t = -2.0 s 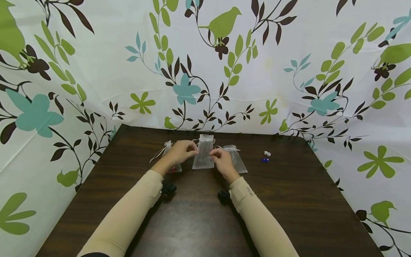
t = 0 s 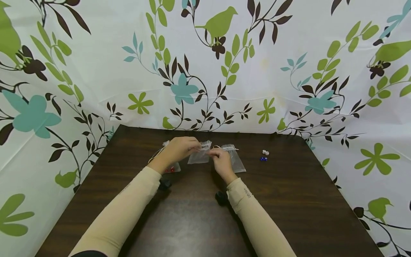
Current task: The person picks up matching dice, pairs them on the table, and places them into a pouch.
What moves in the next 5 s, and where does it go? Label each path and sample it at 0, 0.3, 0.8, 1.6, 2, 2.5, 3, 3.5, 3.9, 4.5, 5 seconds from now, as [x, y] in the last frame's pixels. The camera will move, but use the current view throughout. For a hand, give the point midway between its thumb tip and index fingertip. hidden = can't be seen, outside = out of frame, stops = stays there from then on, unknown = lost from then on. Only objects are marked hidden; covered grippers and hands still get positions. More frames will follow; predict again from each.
pair of blue dice: [263, 158] [263, 158] [263, 158] [263, 158] [263, 158] hidden hidden hidden hidden hidden [229, 154]
left hand: [197, 151] [195, 152] [195, 162] [194, 164] stops
right hand: [206, 155] [207, 155] [211, 156] [252, 148] [264, 153] [262, 160] [263, 161] [262, 162] [260, 162] [239, 154] [228, 158]

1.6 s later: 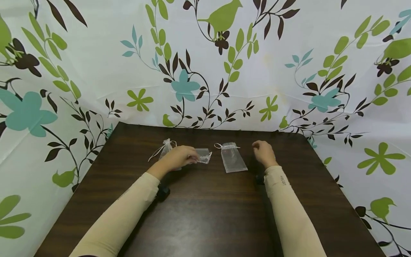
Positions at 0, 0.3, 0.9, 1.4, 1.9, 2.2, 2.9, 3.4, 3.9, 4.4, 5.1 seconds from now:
pair of blue dice: [265, 158] [265, 158] hidden hidden hidden hidden hidden [232, 153] [224, 154] [218, 156] [211, 159]
right hand: [254, 146] [266, 151] [264, 158] [265, 160] [264, 161] [262, 161] [241, 153] [230, 157] [224, 158] [215, 159] [207, 162]

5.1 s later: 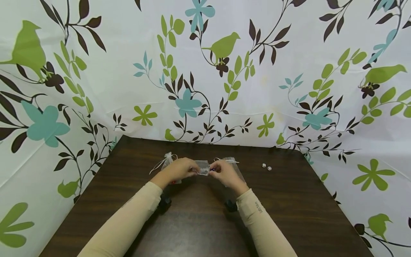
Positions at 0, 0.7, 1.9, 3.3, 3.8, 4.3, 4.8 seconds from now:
pair of blue dice: [211, 170] [208, 171] [202, 172] stops
left hand: [196, 176] [196, 178] [195, 178] [195, 179] [194, 174] [192, 168] [188, 166]

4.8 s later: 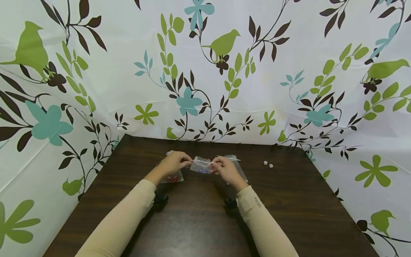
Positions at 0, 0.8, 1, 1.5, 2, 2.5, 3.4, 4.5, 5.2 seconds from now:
pair of blue dice: [204, 171] [206, 167] [204, 166] [204, 164] hidden hidden hidden [198, 174] [199, 182]
left hand: [190, 164] [187, 160] [187, 159] [185, 159] [184, 160] [183, 160] [180, 159] [179, 155] [190, 163]
right hand: [209, 166] [212, 164] [212, 162] [213, 161] [215, 162] [217, 163] [220, 163] [218, 158] [209, 161]

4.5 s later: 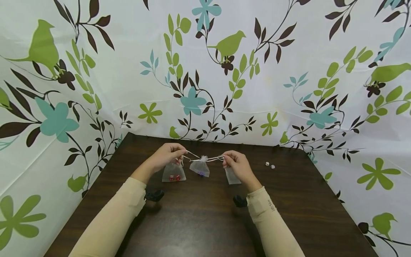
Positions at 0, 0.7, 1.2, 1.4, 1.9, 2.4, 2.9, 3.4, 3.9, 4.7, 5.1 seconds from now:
pair of blue dice: [201, 173] [202, 181] stops
left hand: [183, 154] [193, 162] [197, 173] [198, 173] [199, 178] [198, 178] [198, 177] [198, 177] [200, 165] [227, 173] [225, 176]
right hand: [222, 157] [212, 160] [207, 169] [208, 170] [231, 162] [268, 163] [277, 169] [274, 167] [270, 167] stops

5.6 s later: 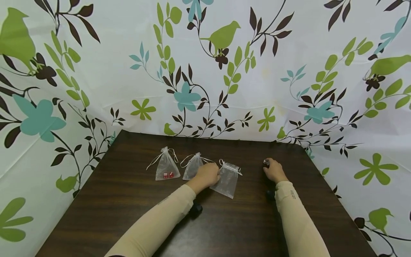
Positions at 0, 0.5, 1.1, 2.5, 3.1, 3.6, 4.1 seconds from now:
sheer white drawstring pouch: [226, 180] [228, 183] [225, 180] [220, 164] stops
pair of white dice: [266, 163] [265, 163] [265, 165] [254, 167] [248, 171] [243, 174] [242, 176]
left hand: [216, 180] [217, 181] [215, 179] [213, 163] stops
right hand: [266, 165] [266, 164] [266, 166] [254, 168] [248, 172] [243, 176] [242, 178]

